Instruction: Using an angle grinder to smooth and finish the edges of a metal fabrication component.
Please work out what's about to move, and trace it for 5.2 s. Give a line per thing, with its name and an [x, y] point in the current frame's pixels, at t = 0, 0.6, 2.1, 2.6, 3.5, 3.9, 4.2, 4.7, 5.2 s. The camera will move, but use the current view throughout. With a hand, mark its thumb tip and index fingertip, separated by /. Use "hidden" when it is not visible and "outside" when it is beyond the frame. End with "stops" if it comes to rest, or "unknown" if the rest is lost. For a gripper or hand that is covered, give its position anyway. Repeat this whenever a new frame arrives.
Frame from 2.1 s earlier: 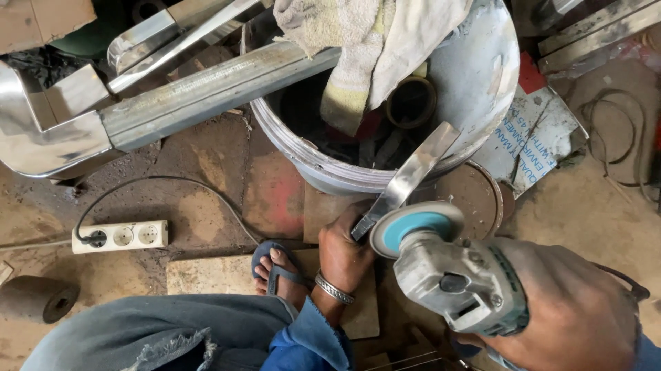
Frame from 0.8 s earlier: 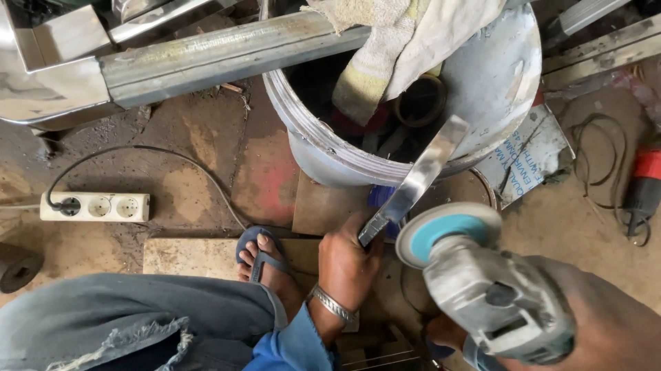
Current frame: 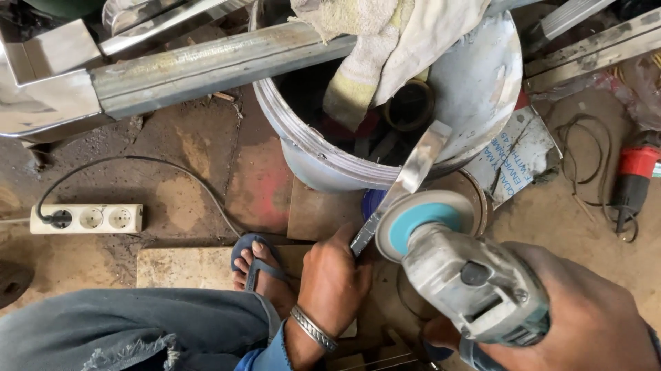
angle grinder with blue disc: [471, 278] [495, 265] [499, 238] [477, 262] [470, 265] [496, 243] [563, 230] [440, 267] [492, 216]
small metal bracket with curved steel ends: [376, 218] [377, 222] [372, 221] [367, 225] [357, 230] [357, 227] [362, 217] [349, 223] [360, 219]
left hand: [361, 263]/[357, 247] [364, 258]/[361, 244] [370, 246]/[364, 241] [367, 250]/[363, 237] [364, 252]/[361, 245] [371, 249]/[357, 253] [389, 245]/[354, 262] [368, 249]/[352, 258] [378, 244]/[350, 261]
right hand: [476, 318]/[494, 255] [488, 327]/[516, 249] [489, 313]/[504, 243] [478, 329]/[487, 242] [473, 321]/[474, 246] [484, 316]/[491, 258] [515, 306]/[547, 260] [454, 309]/[470, 251] [476, 300]/[498, 225]

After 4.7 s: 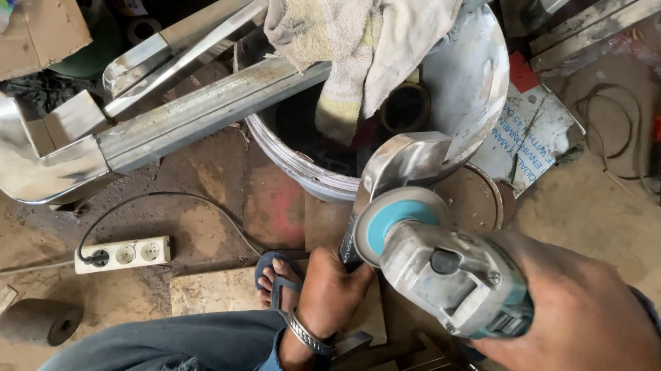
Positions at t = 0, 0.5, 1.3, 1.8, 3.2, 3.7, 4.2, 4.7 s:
angle grinder with blue disc: [444, 273] [490, 216] [462, 252] [556, 203] hidden [561, 281] [501, 281] [505, 280]
small metal bracket with curved steel ends: [351, 237] [361, 233] [352, 241] [362, 232] [372, 221] [353, 223] [354, 230] [357, 232]
left hand: [373, 260]/[358, 272] [382, 254]/[356, 275] [375, 261]/[352, 277] [378, 252]/[347, 278] [374, 258]/[360, 239] [332, 250]/[329, 232] [325, 255]/[330, 243] [326, 253]/[333, 245]
right hand: [462, 315]/[473, 254] [483, 304]/[499, 224] [473, 329]/[477, 253] [528, 282]/[531, 220] unknown

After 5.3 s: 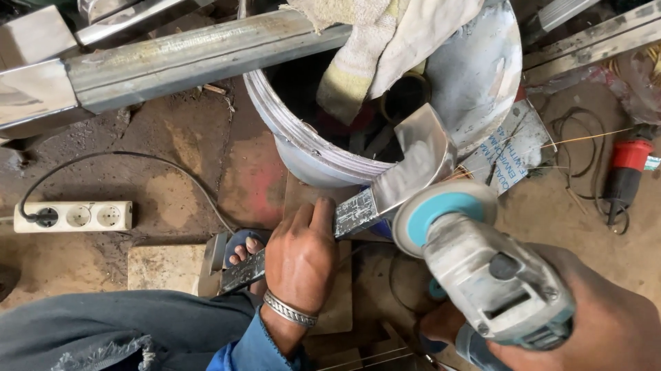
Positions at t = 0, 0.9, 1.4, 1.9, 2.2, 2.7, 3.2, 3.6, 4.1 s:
angle grinder with blue disc: [492, 276] [478, 282] [485, 274] [500, 274] [500, 307] [481, 271] [498, 261] [435, 300] [493, 317]
small metal bracket with curved steel ends: [353, 212] [349, 212] [340, 209] [330, 199] [315, 191] [316, 193] [316, 193] [320, 194] [337, 213]
left hand: [315, 229]/[327, 218] [312, 234]/[330, 216] [306, 228]/[328, 200] [301, 221]/[317, 193] [306, 186]/[322, 157] [302, 181]/[318, 159] [293, 183]/[314, 162] [292, 203]/[312, 177] [304, 222]/[307, 220]
right hand: [492, 326]/[509, 259] [485, 338]/[503, 257] [474, 338]/[493, 257] [497, 342]/[508, 260] outside/[499, 284] [488, 348]/[481, 269] [500, 341]/[493, 264] [453, 355]/[466, 283] [488, 365]/[489, 284]

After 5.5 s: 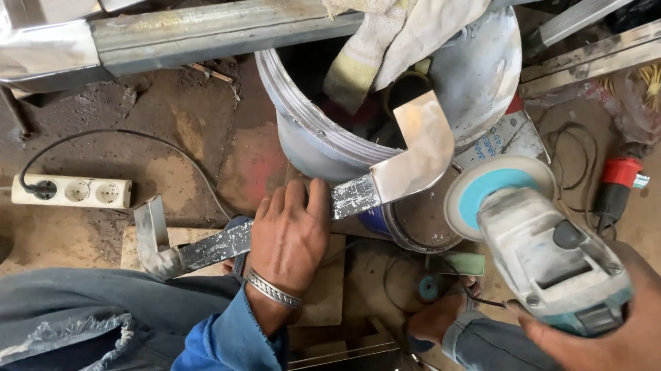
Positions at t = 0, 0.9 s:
angle grinder with blue disc: [539, 253] [499, 259]
right hand: [519, 317]/[562, 253] [494, 315]/[525, 255]

